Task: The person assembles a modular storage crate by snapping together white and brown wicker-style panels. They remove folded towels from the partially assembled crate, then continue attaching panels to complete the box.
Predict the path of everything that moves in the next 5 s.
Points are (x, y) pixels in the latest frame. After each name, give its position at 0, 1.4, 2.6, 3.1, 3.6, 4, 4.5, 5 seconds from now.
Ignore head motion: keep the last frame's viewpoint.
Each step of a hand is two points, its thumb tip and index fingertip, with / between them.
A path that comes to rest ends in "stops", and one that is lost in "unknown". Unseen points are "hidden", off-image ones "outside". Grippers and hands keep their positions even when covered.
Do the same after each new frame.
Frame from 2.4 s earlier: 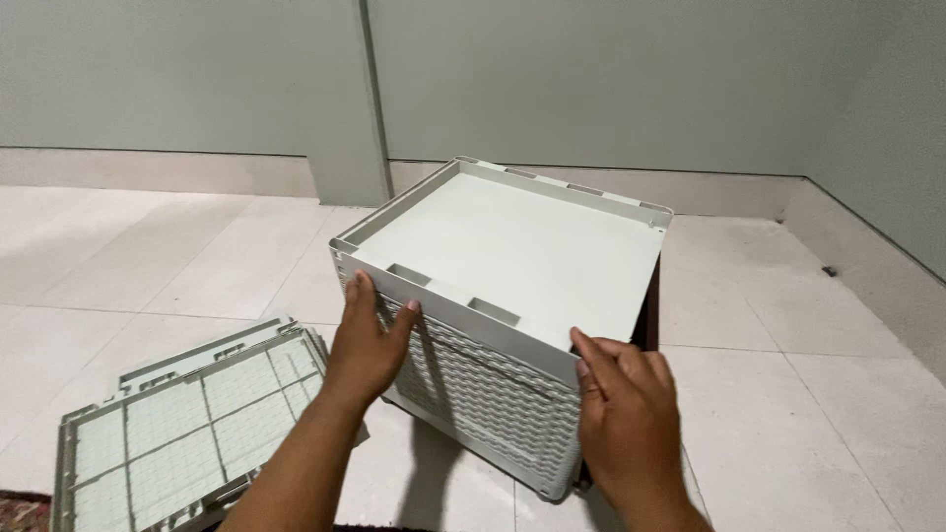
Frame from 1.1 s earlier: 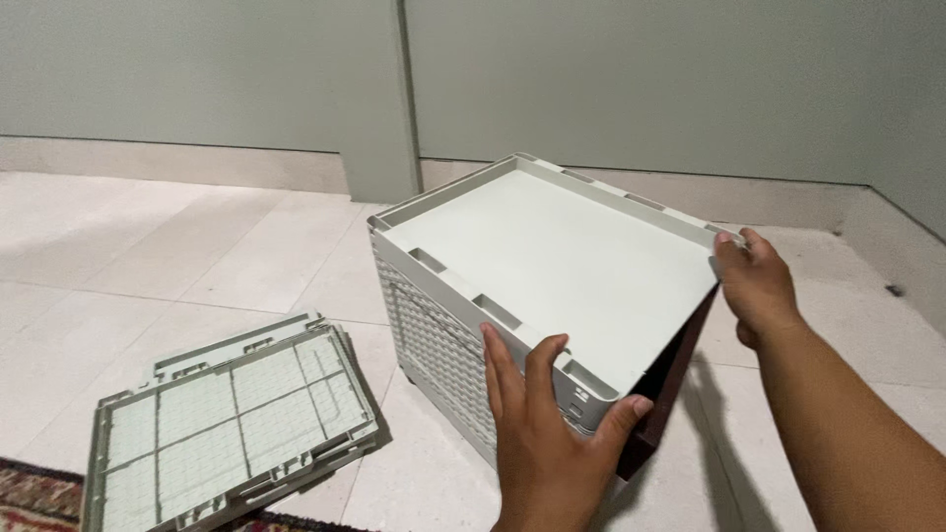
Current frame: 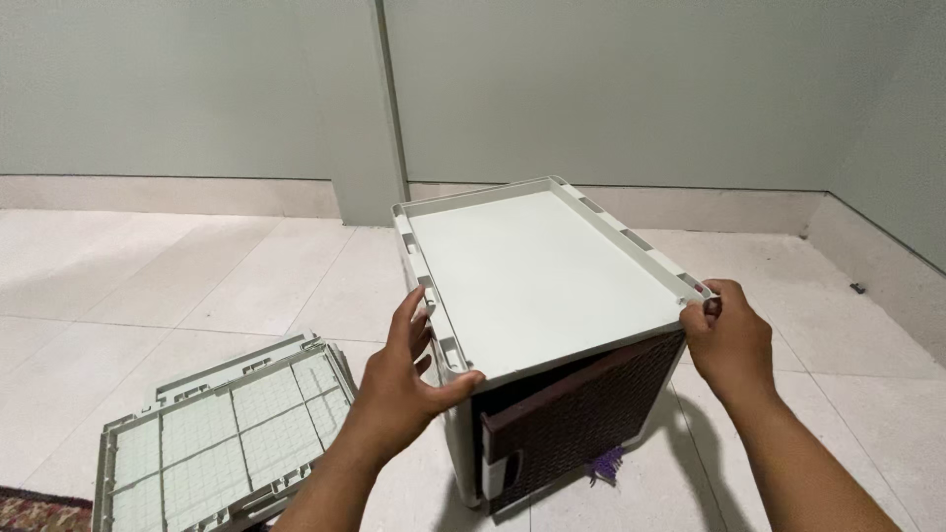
white plastic storage crate: (540, 325) (505, 311) (530, 316) stops
brown wicker door panel: (579, 418) (470, 404) (530, 467) (602, 492) (677, 506) (654, 475) (710, 481) (710, 481)
left hand: (483, 380)/(423, 283) (381, 285)/(381, 264) (416, 502)/(412, 492) outside outside (497, 530)/(503, 529) (466, 454)/(476, 451) (437, 419)/(440, 412)
right hand: (692, 308)/(708, 283) (587, 367)/(589, 342) (631, 354)/(628, 329) (619, 401)/(662, 347) outside/(683, 475) outside/(689, 490) outside (493, 394)/(525, 390)

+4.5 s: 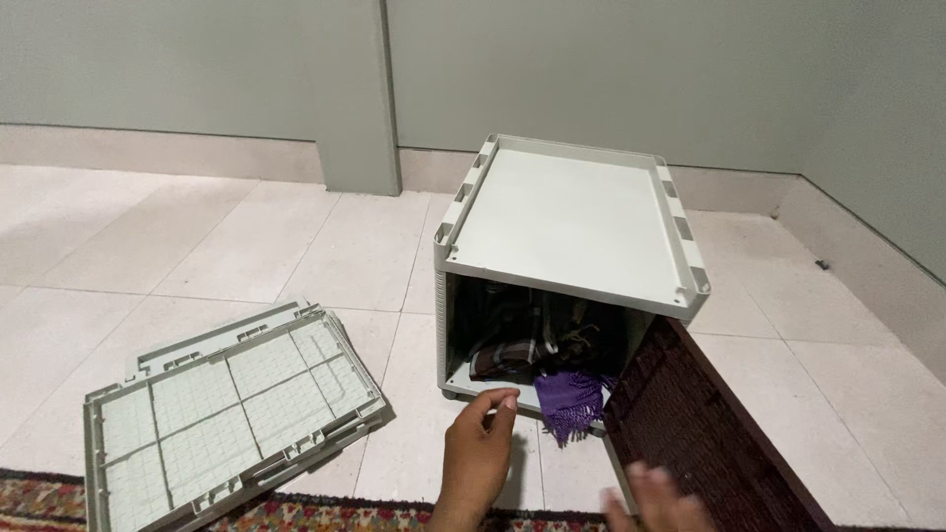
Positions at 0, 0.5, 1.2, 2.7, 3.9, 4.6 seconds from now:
green striped folded cloth: (510, 337) (505, 334) (478, 331) (505, 414) outside outside
left hand: (510, 404)/(515, 403) (470, 374)/(467, 367) (465, 376)/(470, 371) (487, 418)/(475, 405) (928, 378)/(842, 330) outside/(866, 334)
right hand: outside/(615, 480) (519, 351)/(546, 349) (454, 284)/(470, 275) (510, 408)/(559, 392) outside outside

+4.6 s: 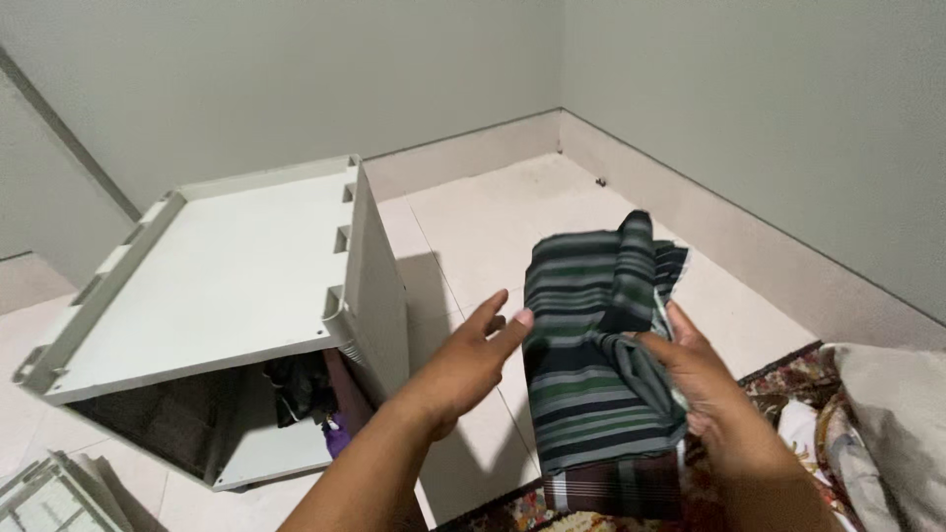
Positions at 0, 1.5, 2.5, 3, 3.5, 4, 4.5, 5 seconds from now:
green striped folded cloth: (603, 362) (552, 417) stops
gray patterned folded cloth: (300, 389) (300, 389) (300, 389) (258, 406) (271, 399) (224, 475) (240, 521) outside
left hand: (529, 315)/(498, 296) (253, 345)/(312, 326) outside/(83, 517) (163, 502)/(199, 486) (188, 496)/(223, 485) outside outside outside
right hand: (628, 333)/(639, 302) (476, 334)/(479, 303) (234, 448)/(278, 413) (253, 353)/(291, 344) (259, 362)/(287, 350) (220, 463)/(267, 436) outside/(299, 481) outside/(234, 491)

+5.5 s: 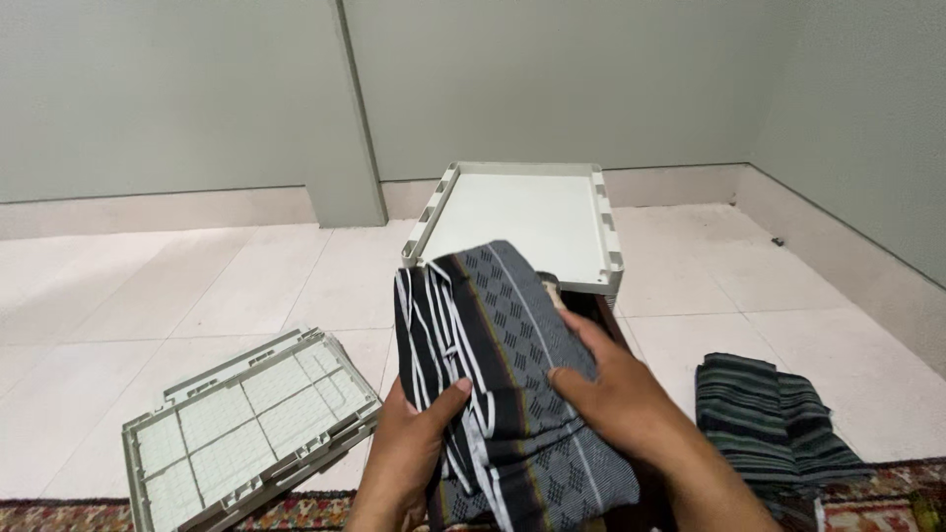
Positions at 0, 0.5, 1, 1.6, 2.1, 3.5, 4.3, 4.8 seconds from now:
gray patterned folded cloth: (506, 387) (653, 297) (821, 309) (794, 384) (770, 399) stops
purple fringed folded cloth: (553, 376) (553, 376) (553, 376) (553, 376) (553, 376) (553, 376) (537, 344) (536, 346)
left hand: (464, 385)/(445, 360) (620, 305)/(581, 266) (829, 313)/(741, 248) (805, 350)/(720, 324) (796, 408)/(765, 383) (590, 327)/(585, 303) (458, 358)/(466, 353) (463, 368)/(470, 365)
right hand: (548, 371)/(563, 315) (731, 291)/(733, 241) (910, 322)/(924, 275) (850, 388)/(866, 368) (809, 434)/(801, 401) (745, 325)/(691, 312) (539, 335)/(549, 343) (518, 328)/(554, 313)

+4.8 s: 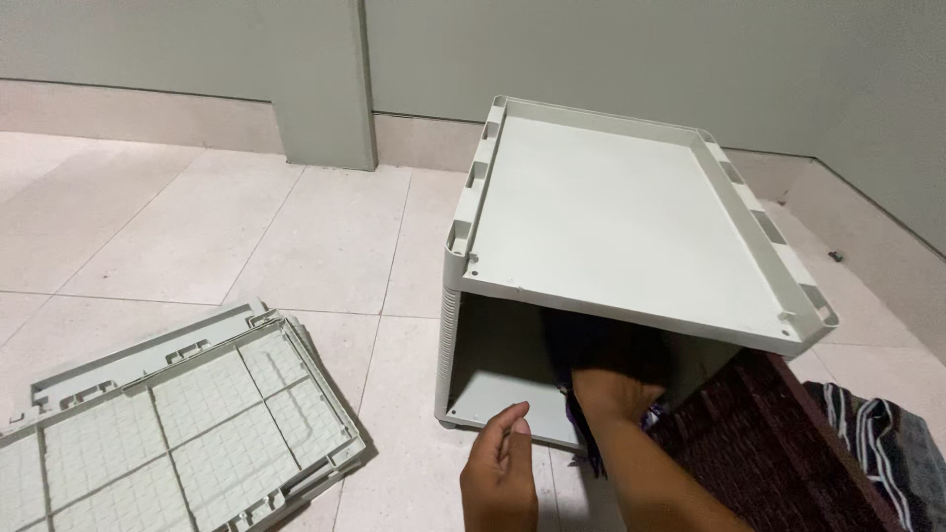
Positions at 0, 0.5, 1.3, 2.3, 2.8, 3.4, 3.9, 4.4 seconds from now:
brown wicker door panel: (769, 451) (769, 451) (769, 451) (769, 451) (769, 451) (769, 451) (769, 451) (747, 469)
purple fringed folded cloth: (594, 369) (580, 391) (549, 388) (693, 473) outside (938, 434) (905, 450) (911, 426)
left hand: (521, 423)/(525, 411) (512, 430)/(515, 414) (494, 437)/(487, 436) outside/(657, 488) outside outside outside outside/(771, 437)
right hand: (577, 347)/(626, 330) (565, 356)/(621, 354) (548, 381)/(566, 375) outside/(826, 489) outside outside outside (911, 344)/(878, 296)

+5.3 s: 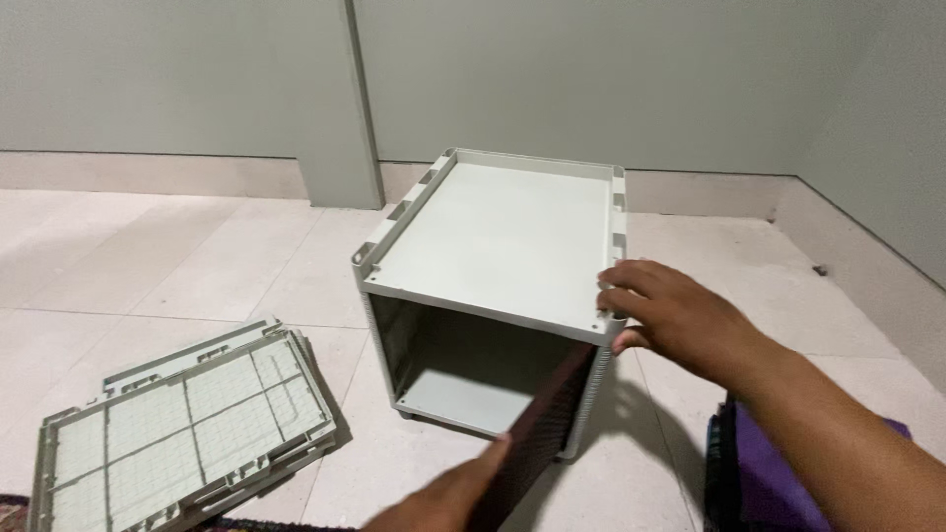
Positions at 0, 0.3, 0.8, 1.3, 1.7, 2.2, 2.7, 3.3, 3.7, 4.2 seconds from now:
white plastic storage crate: (495, 296) (489, 304) (469, 295) (504, 295) (509, 289) (507, 287) (499, 280) stops
brown wicker door panel: (535, 440) (495, 450) (332, 506) (281, 466) (269, 439) (280, 421) (283, 423) (281, 434) (280, 439) (285, 431)
left hand: (506, 517)/(507, 434) (429, 515)/(442, 425) (432, 445)/(428, 371) (432, 395)/(411, 353) (426, 373)/(402, 332) (420, 364)/(392, 333) (423, 363)/(396, 340) stops
right hand: (616, 350)/(597, 304) (582, 367)/(573, 316) (479, 384)/(489, 329) (434, 376)/(459, 314) (412, 362)/(445, 312) (444, 352)/(435, 306) (443, 362)/(443, 316) (430, 361)/(433, 317) (431, 357)/(434, 313) (438, 356)/(436, 317)

